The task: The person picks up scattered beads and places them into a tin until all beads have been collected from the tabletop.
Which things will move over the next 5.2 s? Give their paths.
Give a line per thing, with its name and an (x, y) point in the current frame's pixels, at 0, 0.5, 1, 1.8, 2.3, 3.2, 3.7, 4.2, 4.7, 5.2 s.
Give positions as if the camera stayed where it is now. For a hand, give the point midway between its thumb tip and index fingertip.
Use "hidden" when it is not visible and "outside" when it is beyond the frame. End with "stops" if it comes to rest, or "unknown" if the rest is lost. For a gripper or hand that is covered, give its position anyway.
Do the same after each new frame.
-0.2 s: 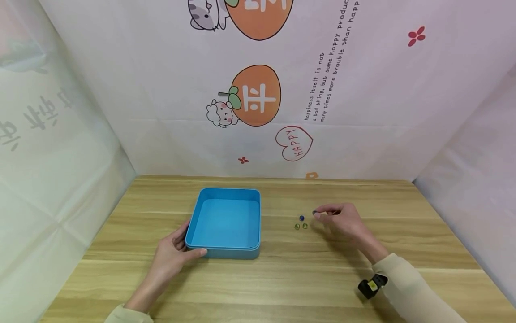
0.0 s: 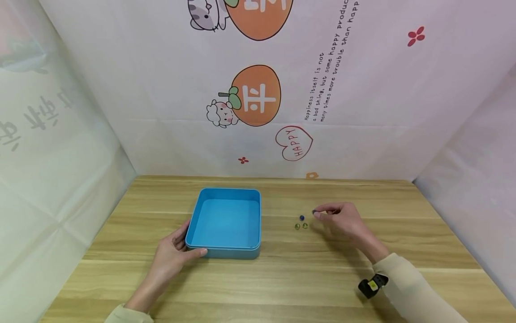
dark blue glass bead: (314, 212) (312, 210) (308, 206) (299, 200) (293, 197) (280, 193) (271, 191) (260, 189) (249, 193) (237, 199)
right hand: (319, 213) (317, 211) (313, 206) (304, 201) (298, 198) (285, 194) (277, 193) (265, 191) (254, 194) (243, 200)

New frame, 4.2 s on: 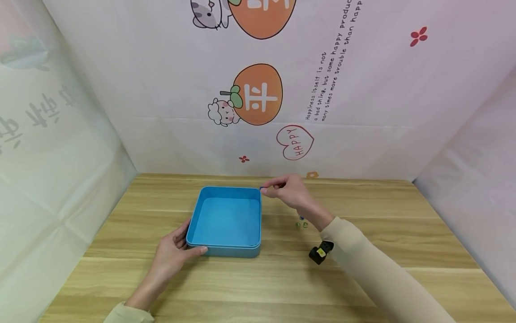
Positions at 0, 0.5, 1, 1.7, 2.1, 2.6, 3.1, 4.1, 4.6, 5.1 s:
dark blue glass bead: (261, 188) (250, 191) (238, 198) (225, 201) (223, 204) (220, 206) (220, 208) (227, 223) stops
right hand: (266, 190) (255, 193) (244, 199) (230, 202) (229, 205) (227, 207) (226, 207) (238, 202) (264, 205) (284, 209)

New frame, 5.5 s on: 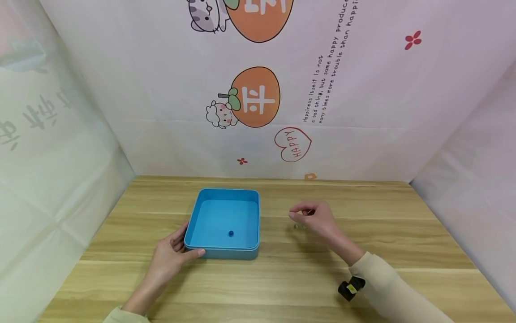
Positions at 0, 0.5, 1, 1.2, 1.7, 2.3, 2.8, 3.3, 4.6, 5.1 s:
right hand: (294, 214) (305, 214) (310, 215) (310, 216) (311, 219) (310, 223) stops

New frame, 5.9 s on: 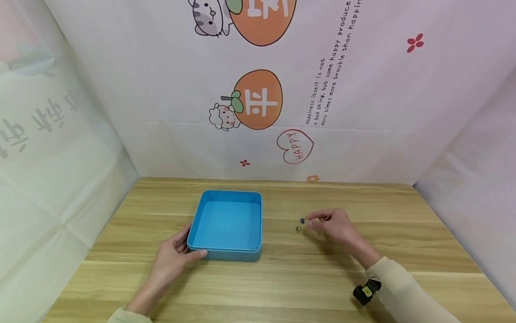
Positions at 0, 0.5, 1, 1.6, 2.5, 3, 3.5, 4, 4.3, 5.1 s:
yellow-green glass bead: (306, 222) (304, 216) (299, 210) (290, 205) (278, 198) (266, 197) (248, 193) (235, 194) (230, 196) (221, 207)
right hand: (312, 222) (310, 218) (304, 211) (296, 206) (283, 201) (272, 197) (255, 196) (242, 197) (236, 199) (229, 207)

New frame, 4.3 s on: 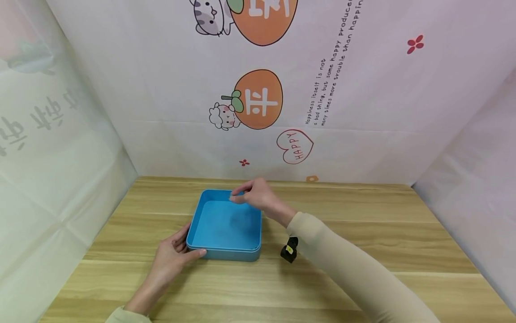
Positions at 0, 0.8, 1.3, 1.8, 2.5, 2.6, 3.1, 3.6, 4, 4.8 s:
yellow-green glass bead: (231, 196) (223, 206) (222, 209) (252, 248) stops
right hand: (236, 198) (228, 206) (227, 210) (231, 206) (275, 207) (282, 209) (301, 216) (310, 218) (313, 216) (309, 215)

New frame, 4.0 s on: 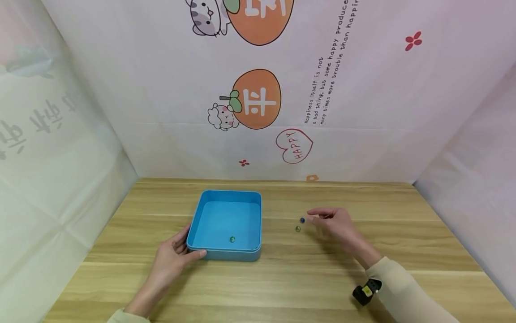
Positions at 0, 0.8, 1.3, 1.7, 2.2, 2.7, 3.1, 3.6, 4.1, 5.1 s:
dark blue glass bead: (302, 220) (302, 220) (302, 220) (302, 220) (302, 220) (301, 220) (302, 219) (302, 217) (303, 214) (302, 207)

